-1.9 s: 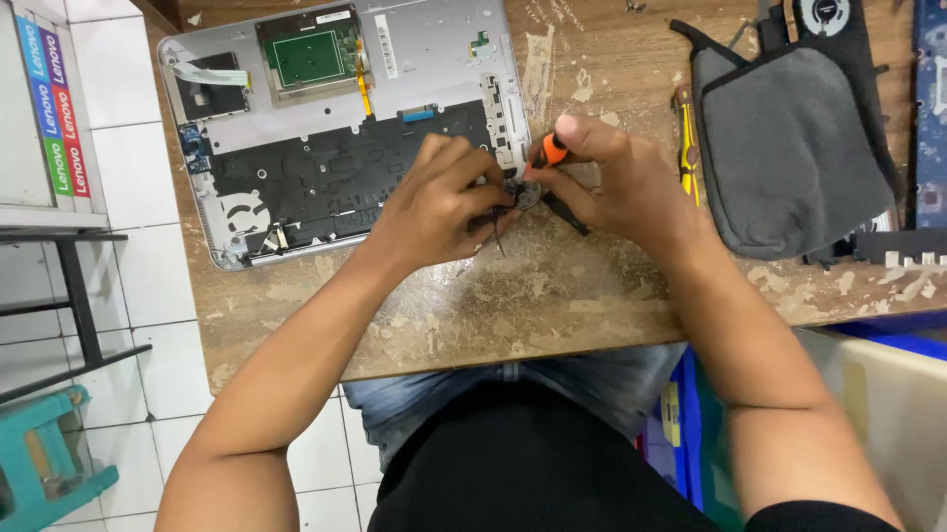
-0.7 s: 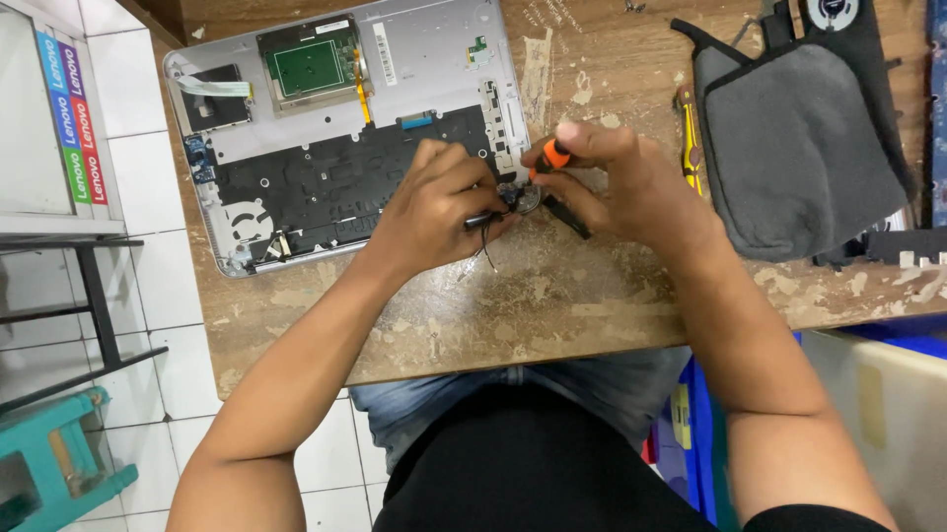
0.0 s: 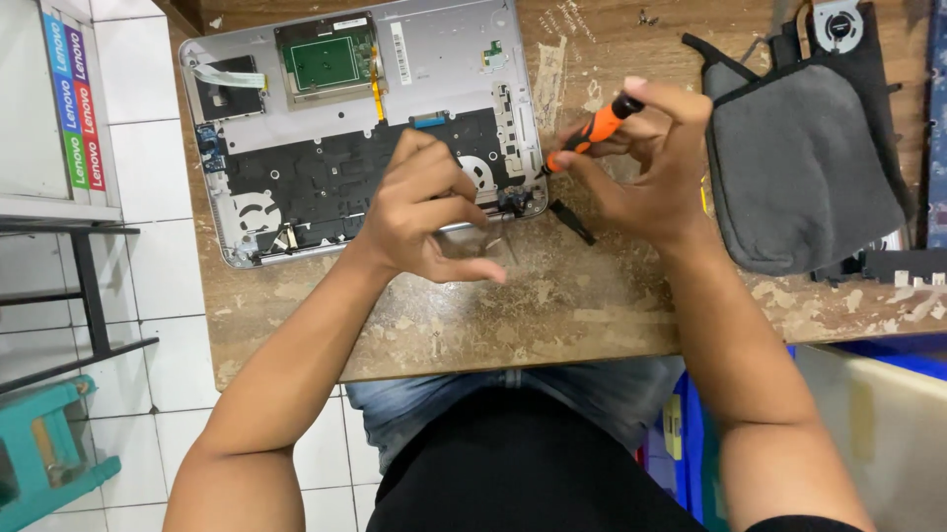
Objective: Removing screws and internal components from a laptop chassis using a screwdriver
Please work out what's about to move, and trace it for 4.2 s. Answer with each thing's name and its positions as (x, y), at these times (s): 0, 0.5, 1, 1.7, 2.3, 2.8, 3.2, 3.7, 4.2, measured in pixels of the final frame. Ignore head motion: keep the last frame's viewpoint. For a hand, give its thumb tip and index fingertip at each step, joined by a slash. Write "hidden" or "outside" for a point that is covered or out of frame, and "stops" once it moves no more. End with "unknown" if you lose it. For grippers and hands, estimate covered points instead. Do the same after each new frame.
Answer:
orange and black screwdriver: (592, 133) (551, 133) (534, 140) (595, 120) (589, 126) stops
left hand: (510, 283)/(478, 226) (455, 242)/(429, 244) (451, 234)/(426, 235) (502, 185)/(497, 153) (503, 183)/(495, 170) (498, 178)/(483, 179) (499, 179)/(484, 180) (503, 182)/(489, 179) (504, 186)/(493, 182)
right hand: (558, 161)/(630, 92) (541, 142)/(577, 120) (528, 150)/(556, 130) (592, 108)/(630, 88) (584, 113)/(620, 89) (582, 117)/(615, 93) (583, 113)/(615, 94) (582, 107)/(613, 91) (577, 108)/(611, 92)

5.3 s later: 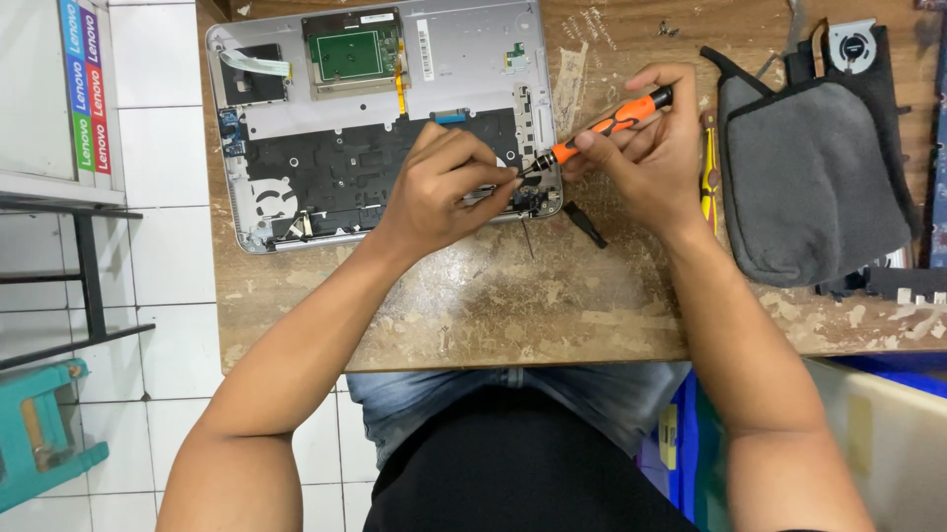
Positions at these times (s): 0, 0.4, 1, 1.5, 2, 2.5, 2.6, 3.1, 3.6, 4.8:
orange and black screwdriver: (602, 130) (607, 124) (621, 116) (616, 124) (609, 128) (579, 149) (575, 150) (563, 153) (536, 175) (546, 164)
thin black wire: (528, 236) (528, 236) (528, 236) (528, 236) (533, 255) (522, 261) stops
left hand: (521, 183)/(507, 178) (526, 187)/(513, 168) (524, 192)/(517, 159) (527, 194)/(513, 185) (536, 243)/(528, 232) (526, 248)/(514, 245) (526, 247)/(514, 244) (525, 242)/(509, 241) (525, 238)/(501, 237) (522, 237)/(497, 236)
right hand: (577, 135)/(626, 96) (584, 126)/(642, 83) (605, 113)/(671, 42) (587, 130)/(667, 78) (581, 140)/(657, 84) (549, 169)/(615, 105) (547, 173)/(609, 110) (536, 174)/(586, 117) (527, 192)/(543, 153) (523, 185)/(556, 139)

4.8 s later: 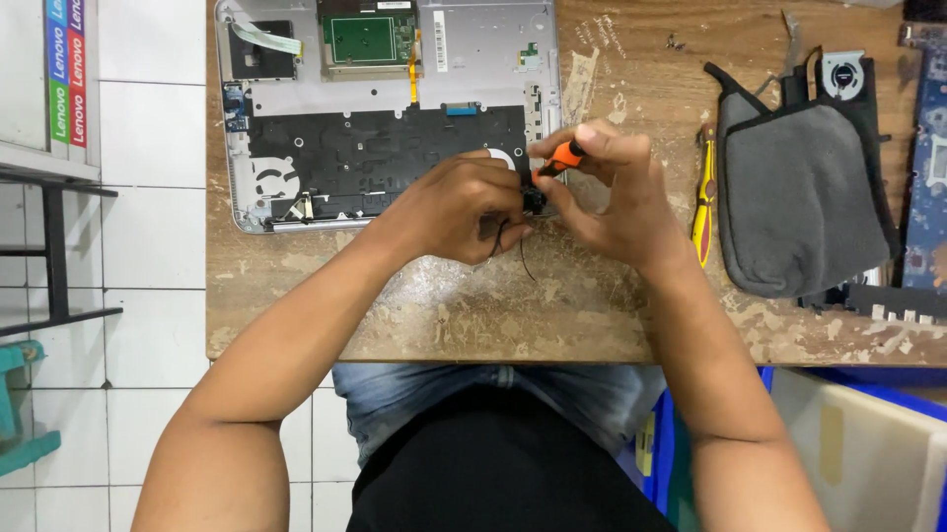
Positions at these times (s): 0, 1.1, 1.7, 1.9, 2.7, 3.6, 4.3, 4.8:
orange and black screwdriver: (562, 158) (565, 148) (561, 158) (563, 147) (570, 148) (560, 150) (547, 161) (576, 142)
thin black wire: (522, 256) (523, 254) (524, 257) (523, 258) (527, 257) (527, 257) (530, 255) (536, 240)
left hand: (530, 231)/(505, 229) (529, 234)/(505, 228) (528, 234)/(507, 231) (524, 237)/(504, 231) (523, 235)/(504, 233) (528, 233)/(502, 230) (525, 233)/(509, 222) (476, 143)/(500, 143)
right hand: (537, 179)/(576, 134) (546, 171)/(588, 129) (541, 181)/(573, 135) (546, 168)/(595, 124) (544, 167)/(594, 120) (545, 176)/(586, 123) (528, 181)/(556, 142) (559, 161)/(606, 110)

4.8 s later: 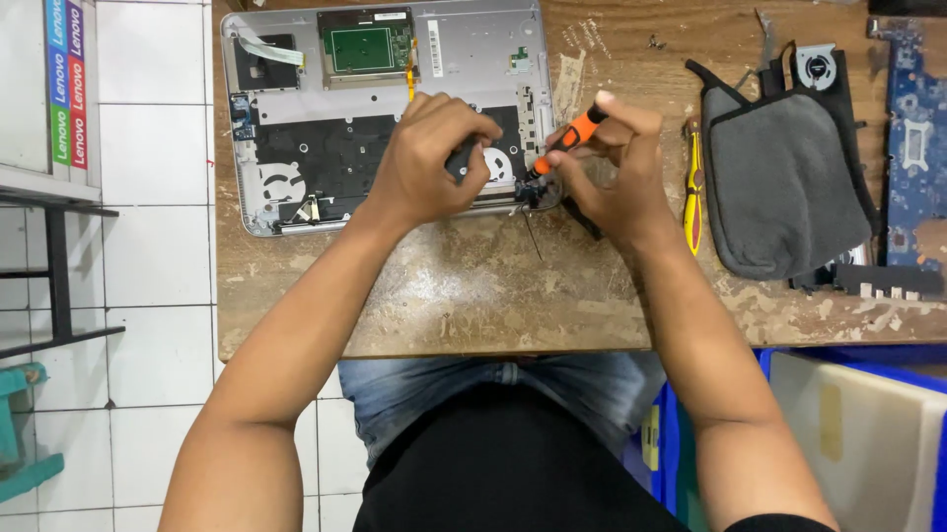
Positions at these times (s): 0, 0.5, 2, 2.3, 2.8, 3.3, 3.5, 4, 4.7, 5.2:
orange and black screwdriver: (570, 137) (557, 128) (591, 125) stops
left hand: (475, 143)/(498, 141) (480, 128)/(486, 109) (512, 157)/(504, 153) (511, 159)/(499, 155) (511, 163)/(499, 156) (513, 167)/(501, 155) (513, 168)/(503, 155) (513, 169)/(505, 159) stops
right hand: (554, 157)/(596, 105) (555, 135)/(572, 128) (594, 114)/(625, 101) (593, 113)/(623, 102) (587, 119)/(618, 106) (585, 127)/(616, 112) (585, 124)/(615, 111) (583, 124)/(614, 112) (579, 126)/(613, 105) (576, 131)/(620, 96)

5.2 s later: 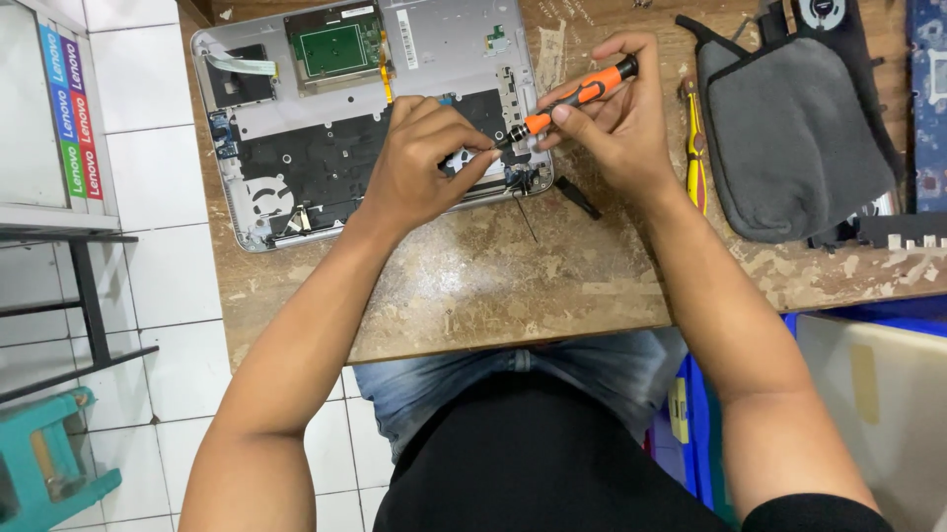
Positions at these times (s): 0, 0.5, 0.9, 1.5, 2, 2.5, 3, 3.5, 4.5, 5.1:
orange and black screwdriver: (570, 103) (574, 98) (597, 84) (592, 92) (590, 93) (587, 99) (597, 98) (595, 108) (579, 118) (564, 130)
thin black wire: (527, 219) (527, 219) (527, 219) (527, 219) (527, 219) (499, 216) (475, 219) (480, 220) (477, 194) (479, 191)
left hand: (501, 157)/(490, 150) (506, 163)/(495, 147) (490, 178)/(507, 164) (490, 192)/(509, 181) (494, 195)/(512, 171) (523, 200)/(502, 188) (498, 202)/(511, 196) (502, 207)/(535, 185) (515, 181)/(521, 172) (513, 179)/(518, 172)
right hand: (555, 108)/(597, 66) (559, 103)/(602, 56) (584, 77)/(634, 28) (574, 88)/(629, 29) (573, 91)/(631, 31) (570, 94)/(627, 34) (576, 95)/(634, 38) (570, 108)/(621, 47) (553, 129)/(604, 67) (537, 148)/(576, 91)

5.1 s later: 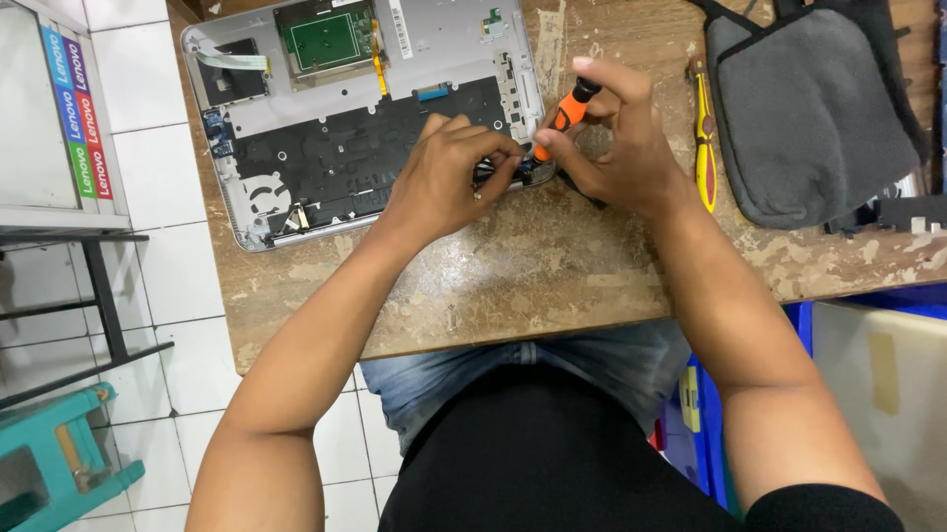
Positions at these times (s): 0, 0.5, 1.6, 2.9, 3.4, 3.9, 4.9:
orange and black screwdriver: (565, 115) (554, 142) (549, 145) (556, 128) (557, 128) (548, 140) (560, 136)
right hand: (538, 135)/(576, 73) (535, 163)/(556, 113) (536, 165)/(549, 122) (544, 156)/(560, 102) (540, 154)/(560, 105) (532, 164)/(546, 122) (547, 161)/(570, 109)

